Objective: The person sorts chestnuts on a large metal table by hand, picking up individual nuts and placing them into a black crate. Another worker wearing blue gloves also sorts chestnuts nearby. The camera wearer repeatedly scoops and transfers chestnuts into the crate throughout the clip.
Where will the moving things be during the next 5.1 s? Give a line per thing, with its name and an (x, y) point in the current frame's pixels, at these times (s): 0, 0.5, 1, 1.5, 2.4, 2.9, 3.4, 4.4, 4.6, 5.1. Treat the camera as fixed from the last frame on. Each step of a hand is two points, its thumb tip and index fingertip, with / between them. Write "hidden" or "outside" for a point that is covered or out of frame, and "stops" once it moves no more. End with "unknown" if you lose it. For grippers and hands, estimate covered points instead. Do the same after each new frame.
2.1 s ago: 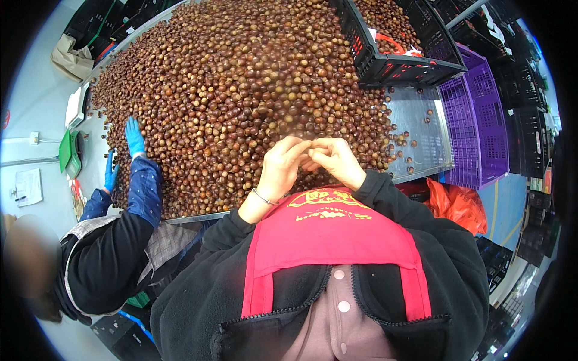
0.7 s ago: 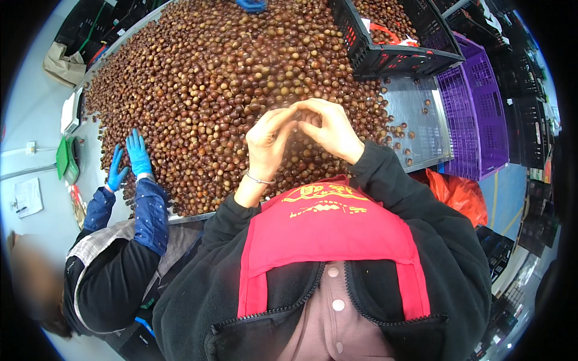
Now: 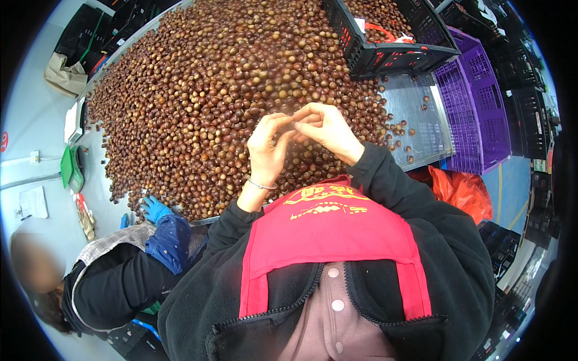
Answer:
brown chestnut: (292, 125) (289, 122) (286, 119) (289, 125) (300, 119) hidden hidden (322, 92) (345, 64) hidden
left hand: (291, 131)/(290, 118) (292, 134)/(296, 125) (285, 128)/(280, 113) (289, 132)/(288, 118) (293, 131)/(288, 114) (295, 134)/(294, 118) (293, 136)/(295, 120) (294, 130)/(290, 112) (294, 130)/(293, 115) (280, 91)/(280, 86)
right hand: (295, 126)/(295, 122) (299, 131)/(297, 125) (302, 122)/(293, 118) (294, 127)/(290, 127) (305, 125)/(299, 128) (296, 127)/(293, 126) (297, 128)/(292, 125) (333, 89)/(323, 84) (355, 59)/(344, 55) (379, 24)/(381, 18)

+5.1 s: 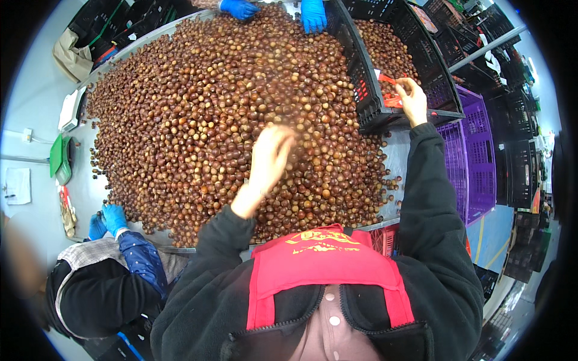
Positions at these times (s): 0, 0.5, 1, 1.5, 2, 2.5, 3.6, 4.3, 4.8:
left hand: (292, 139)/(293, 134) (335, 125)/(321, 98) (336, 168)/(337, 146) (319, 168)/(323, 156) (309, 173)/(311, 163) (307, 171)/(309, 163) (143, 67)/(147, 67) (191, 81)/(191, 72) (264, 102)/(260, 84)
right hand: (395, 82)/(399, 76) (323, 80)/(321, 74) (307, 93)/(308, 89) (299, 96)/(303, 89) (308, 103)/(312, 91) (349, 45)/(359, 27) (304, 47)/(295, 45) (300, 57)/(294, 50) (302, 58)/(296, 50)

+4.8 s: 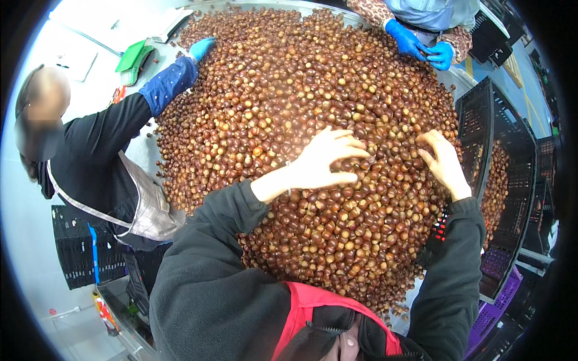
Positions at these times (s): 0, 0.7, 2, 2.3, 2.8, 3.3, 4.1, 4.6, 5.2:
left hand: (356, 182)/(366, 156) (251, 98)/(249, 83) (378, 195)/(382, 165) (392, 218)/(402, 193) (363, 190)/(366, 183) (358, 193)/(361, 185) (226, 78)/(232, 68) (285, 76)/(284, 64) (284, 60)/(279, 53)
right hand: (422, 152)/(422, 140) (424, 141)/(430, 142) (423, 142)/(427, 139) (425, 147)/(427, 140) (430, 136)/(434, 138) (442, 132)/(440, 135) (436, 142)/(432, 119) (397, 151)/(387, 145) (410, 137)/(394, 133)

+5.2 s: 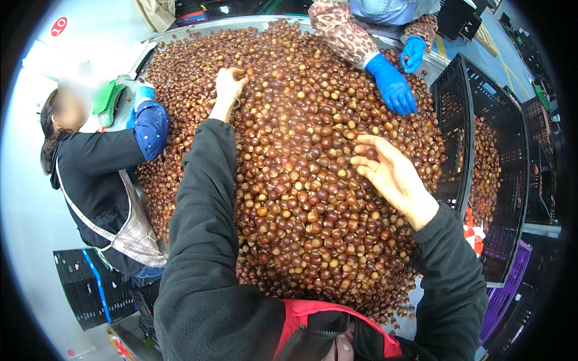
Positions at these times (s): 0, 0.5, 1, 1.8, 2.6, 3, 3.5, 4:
handful of chestnuts: hidden hidden (343, 110) (400, 152) (413, 141) (416, 138) (408, 141) (413, 135)
left hand: (246, 81)/(241, 75) (246, 72)/(241, 66) (340, 122)/(341, 102) (291, 79)/(291, 73) (363, 188)/(378, 156) (352, 74)/(355, 71) (383, 77)/(389, 68) (331, 80)/(330, 70)
right hand: (378, 141)/(360, 140) (378, 137)/(365, 119) (368, 135)/(363, 127) (397, 117)/(396, 135) (416, 106)/(410, 116) (423, 106)/(414, 115) (423, 104)/(399, 107) (424, 100)/(403, 108)

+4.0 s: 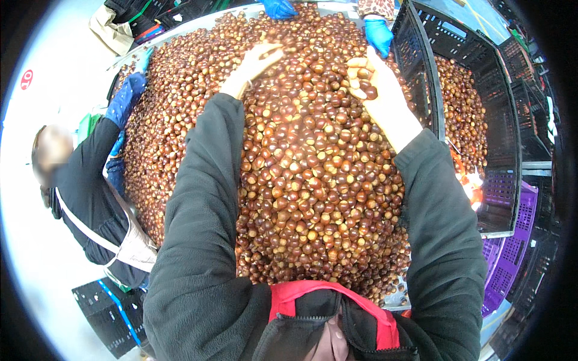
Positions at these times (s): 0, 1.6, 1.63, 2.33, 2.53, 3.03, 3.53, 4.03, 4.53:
left hand: (280, 57)/(279, 48) (202, 76)/(200, 66) (194, 71)/(191, 62) (210, 87)/(208, 72) (210, 88)/(209, 75) (220, 114)/(226, 102) (256, 156)/(260, 133) (322, 210)/(331, 175) (250, 146)/(253, 133)

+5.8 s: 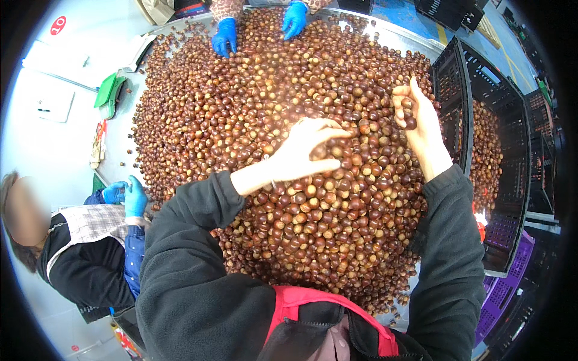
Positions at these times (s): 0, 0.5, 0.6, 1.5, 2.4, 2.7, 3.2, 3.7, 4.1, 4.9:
handful of chestnuts: (409, 116) (411, 115) (411, 116) (412, 117) (404, 127) (407, 123) (406, 122) stops
left hand: (337, 169)/(346, 136) (358, 225)/(383, 193) (358, 224)/(383, 194) (328, 165)/(333, 155) (326, 71)/(327, 55) (229, 78)/(228, 71) (233, 116)/(235, 100) (286, 159)/(288, 126) (307, 169)/(308, 135) (305, 168)/(304, 133)
right hand: (413, 79)/(396, 91) (416, 79)/(399, 90) (416, 80)/(398, 90) (411, 79)/(396, 90) (405, 85)/(382, 98) (402, 87)/(397, 100) (401, 89)/(395, 100) (400, 88)/(394, 99) stops

